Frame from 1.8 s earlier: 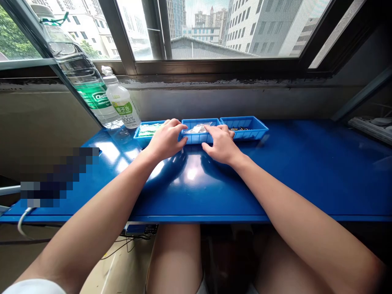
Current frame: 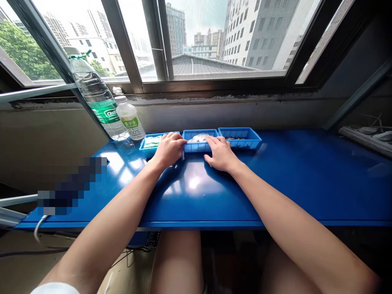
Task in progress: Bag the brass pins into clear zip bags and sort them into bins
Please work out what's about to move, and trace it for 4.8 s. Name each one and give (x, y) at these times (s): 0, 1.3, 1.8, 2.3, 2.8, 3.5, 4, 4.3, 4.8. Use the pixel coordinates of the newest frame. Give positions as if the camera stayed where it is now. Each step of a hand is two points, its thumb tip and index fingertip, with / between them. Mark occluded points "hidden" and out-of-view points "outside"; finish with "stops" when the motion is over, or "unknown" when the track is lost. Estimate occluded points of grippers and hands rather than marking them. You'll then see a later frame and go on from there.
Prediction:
bunch of clear zip bags with pins: (199, 138) (199, 138) (199, 138) (199, 138) (201, 138) (202, 141) (201, 158) (202, 162) (203, 164)
left hand: (183, 145)/(187, 144) (179, 148)/(180, 139) (181, 146)/(180, 140) (177, 146)/(180, 139) (184, 141)/(184, 141) (185, 145)/(182, 130) (185, 145)/(184, 133) (182, 139)/(181, 129) (185, 153)/(183, 134)
right hand: (206, 154)/(204, 138) (214, 143)/(217, 135) (215, 138)/(221, 135) (220, 137)/(229, 132) (216, 138)/(216, 140) (218, 148)/(220, 144) (219, 161)/(215, 151) (220, 140)/(216, 133) (217, 132)/(219, 143)

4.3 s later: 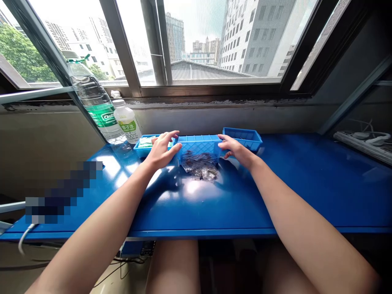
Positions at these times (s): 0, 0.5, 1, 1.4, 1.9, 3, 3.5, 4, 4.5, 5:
blue plastic bin: (200, 149) (199, 149) (205, 154) (200, 136) (204, 140) (200, 144) (202, 144) (202, 143) (197, 141) (197, 141)
bunch of clear zip bags with pins: (200, 167) (201, 169) (202, 180) (194, 183) (194, 183) (194, 183) (194, 183) (194, 183) (194, 183) (205, 177)
left hand: (181, 144)/(180, 133) (184, 158)/(182, 138) (186, 161)/(187, 144) (188, 146)/(177, 133) (195, 152)/(184, 134) (226, 192)/(230, 195) unknown
right hand: (219, 144)/(215, 138) (216, 137)/(218, 147) (227, 136)/(224, 149) (212, 143)/(216, 138) (220, 138)/(226, 145) (214, 139)/(218, 140) (213, 142)/(219, 136) (209, 145)/(211, 146) (220, 141)/(222, 134) (232, 145)/(232, 142)

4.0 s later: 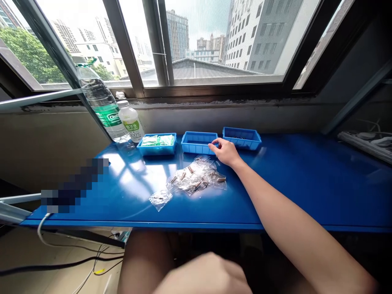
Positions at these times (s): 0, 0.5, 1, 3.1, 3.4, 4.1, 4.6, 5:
blue plastic bin: (242, 139) (242, 139) (241, 139) hidden (240, 139) (233, 142) (206, 149) (199, 152)
bunch of clear zip bags with pins: (194, 179) (194, 179) (203, 175) (192, 178) stops
pile of loose brass pins: hidden hidden hidden hidden hidden (231, 144) (205, 151) (198, 159)
left hand: outside (193, 169)/(191, 159) (205, 186)/(190, 165) (192, 151)/(191, 139) (191, 152)/(190, 139) (189, 149)/(189, 138) (193, 159)/(179, 165) (196, 170)/(180, 172)
right hand: (209, 144)/(210, 145) (220, 140)/(221, 134) (231, 145)/(232, 141) unknown

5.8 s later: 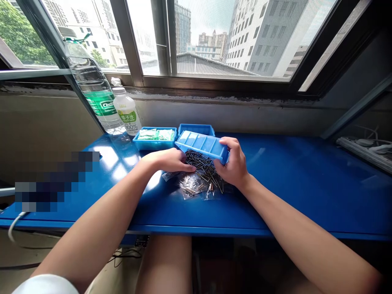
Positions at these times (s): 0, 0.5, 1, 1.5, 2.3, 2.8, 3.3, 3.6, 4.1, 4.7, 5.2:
blue plastic bin: (203, 147) (203, 146) (211, 139) (244, 142) (234, 136) stops
left hand: (197, 170)/(180, 170) (196, 170)/(178, 170) (180, 156)/(176, 157) (177, 141)/(183, 140) (168, 140)/(175, 137) (198, 155)/(193, 151) (199, 154)/(193, 148) (198, 153)/(195, 149) (201, 159)/(197, 160) (197, 153)/(191, 159) (189, 141)/(189, 143)
right hand: (216, 157)/(219, 144) (216, 157)/(217, 144) (224, 151)/(230, 138) (260, 133)/(264, 138) (226, 147)/(227, 140) (213, 149)/(212, 142) (195, 165)/(193, 152) (194, 168)/(192, 153) (196, 171)/(191, 155) (197, 168)/(194, 153) (198, 164)/(196, 151)

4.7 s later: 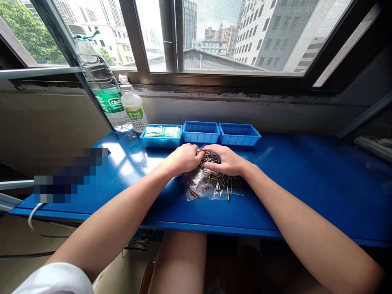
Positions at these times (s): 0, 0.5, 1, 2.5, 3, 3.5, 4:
blue plastic bin: (162, 136) (162, 136) (162, 136) hidden (156, 135) (172, 133) (201, 131)
bunch of green packets: (162, 131) (162, 131) (162, 131) hidden (157, 130) (174, 130) (204, 131)
left hand: (204, 151)/(197, 157) (195, 139)/(196, 141) (152, 118)/(158, 120) unknown
right hand: (204, 166)/(200, 151) (205, 162)/(202, 148) (209, 154)/(207, 145) (211, 149)/(210, 145) (211, 149)/(210, 144) (213, 146)/(212, 141) (224, 127)/(224, 120)

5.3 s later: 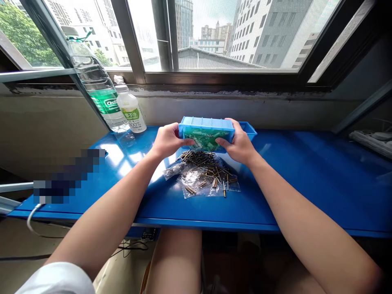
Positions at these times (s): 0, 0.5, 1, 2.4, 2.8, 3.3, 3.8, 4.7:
blue plastic bin: (206, 131) (204, 135) (203, 137) (202, 136) (203, 134) (205, 132) (207, 126) (219, 122)
bunch of green packets: (206, 138) (202, 148) (200, 149) (198, 149) (198, 148) (198, 148) (197, 150) (196, 152)
left hand: (195, 144)/(186, 135) (192, 149)/(185, 143) (190, 152)/(184, 143) (184, 156)/(177, 143) (183, 157)/(174, 144) (181, 159)/(179, 142) (178, 161)/(182, 141) (177, 158)/(179, 144)
right hand: (214, 139)/(222, 120) (209, 147)/(221, 130) (209, 154)/(217, 131) (210, 150)/(214, 132) (211, 148)/(216, 130) (212, 146)/(218, 128) (214, 140)/(223, 123) (225, 129)/(235, 121)

